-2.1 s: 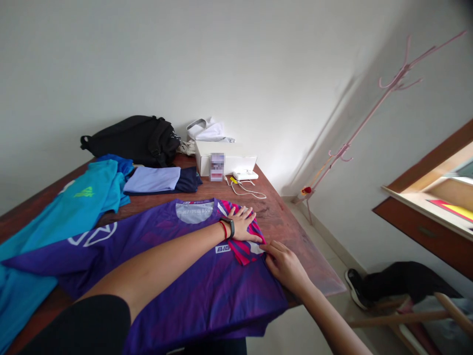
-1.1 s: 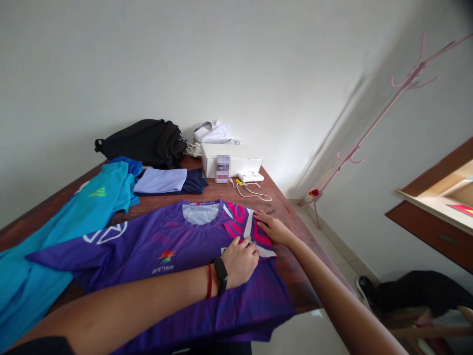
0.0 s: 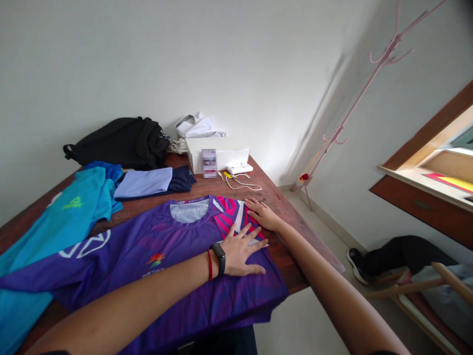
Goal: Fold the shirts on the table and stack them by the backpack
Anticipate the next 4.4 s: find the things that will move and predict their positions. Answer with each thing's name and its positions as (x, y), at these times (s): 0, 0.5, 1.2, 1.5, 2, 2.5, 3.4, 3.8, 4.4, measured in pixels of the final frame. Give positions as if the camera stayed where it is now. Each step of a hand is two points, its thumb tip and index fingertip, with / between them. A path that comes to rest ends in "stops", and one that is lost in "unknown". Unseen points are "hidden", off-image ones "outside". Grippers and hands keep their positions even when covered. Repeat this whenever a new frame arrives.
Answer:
right hand: (248, 212)/(241, 203) (249, 211)/(242, 202) (230, 209)/(226, 202) (229, 211)/(226, 202) (229, 212)/(226, 202) (234, 206)/(229, 201) (244, 196)/(242, 198) stops

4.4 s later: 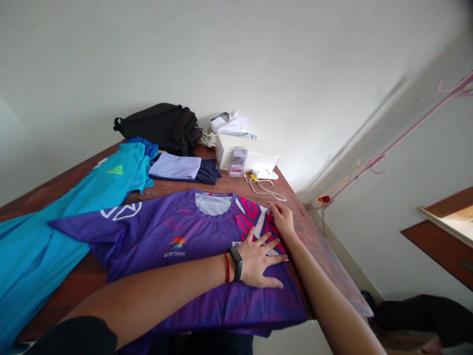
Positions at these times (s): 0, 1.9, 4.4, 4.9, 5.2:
left hand: (287, 289)/(289, 257) (287, 275)/(297, 237) (271, 242)/(279, 211) (274, 240)/(275, 210) (279, 244)/(280, 214)

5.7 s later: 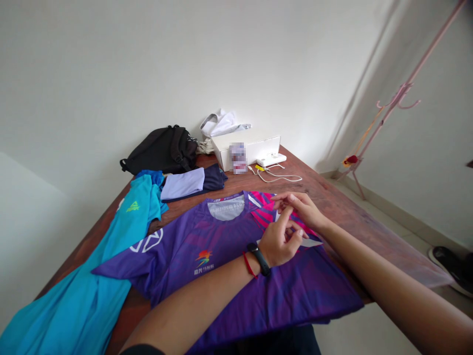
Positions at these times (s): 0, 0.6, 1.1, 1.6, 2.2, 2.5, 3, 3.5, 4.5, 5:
purple T-shirt with pink patterned sleeve: (232, 259) (232, 259) (232, 259) (232, 259) (232, 259) (232, 259) (232, 259) (232, 259) (232, 266) (232, 270)
left hand: (305, 234)/(298, 204) (305, 236)/(297, 206) (305, 237)/(296, 202) (306, 237)/(298, 206) (307, 237)/(298, 207) (308, 240)/(298, 209) (297, 225)/(291, 222) (304, 256)/(298, 254) unknown
right hand: (286, 196)/(272, 199) (287, 194)/(273, 199) (288, 194)/(273, 201) (287, 198)/(269, 205) (288, 196)/(271, 201) (288, 201)/(270, 204) (276, 215)/(268, 210) (285, 196)/(270, 209) (285, 204)/(290, 197) (286, 207)/(288, 204)

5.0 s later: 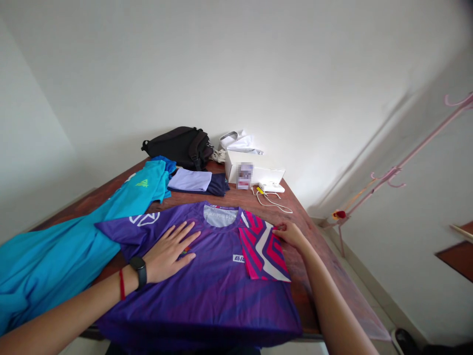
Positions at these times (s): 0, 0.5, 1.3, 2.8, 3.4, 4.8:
purple T-shirt with pink patterned sleeve: (211, 267) (213, 266) (216, 266) (222, 264) (224, 267) (229, 267)
left hand: (192, 255)/(201, 233) (255, 230)/(257, 219) (276, 233)/(276, 228) (281, 220)/(286, 212) (286, 256)/(277, 231) (309, 292)/(309, 269)
right hand: (273, 231)/(275, 230) (273, 231)/(278, 229) (279, 228)/(280, 227) (280, 222)/(277, 227) (284, 223)/(284, 221) (285, 222)/(287, 226)

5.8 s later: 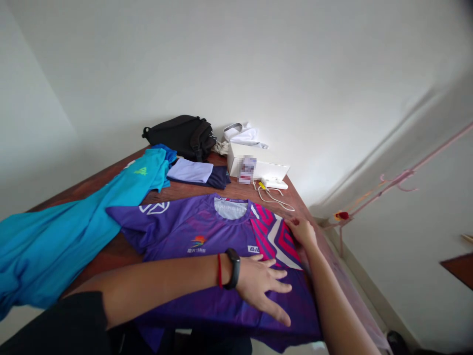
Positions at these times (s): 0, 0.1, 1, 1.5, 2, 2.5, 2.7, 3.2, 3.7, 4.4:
purple T-shirt with pink patterned sleeve: (220, 260) (223, 258) (205, 267) (214, 261) (219, 259) stops
left hand: (289, 324)/(293, 285) (258, 315)/(271, 282) (106, 219)/(111, 208) (140, 218)/(140, 198) (143, 218)/(144, 210) (166, 212)/(168, 203) (169, 209)/(169, 198) (161, 223)/(161, 212) (155, 218)/(151, 219) (133, 222)/(137, 214)
right hand: (286, 220)/(288, 225) (287, 218)/(289, 224) (181, 258)/(178, 256) (181, 259)/(178, 260) (183, 255)/(182, 255) stops

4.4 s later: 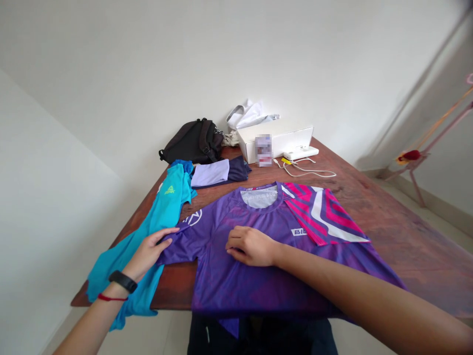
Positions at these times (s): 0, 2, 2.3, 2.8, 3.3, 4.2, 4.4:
right hand: (230, 253)/(229, 254) (230, 250)/(229, 253) (232, 240)/(225, 237) (235, 231)/(226, 225) (233, 234)/(224, 221) (228, 236)/(228, 235) (232, 229)/(233, 234)

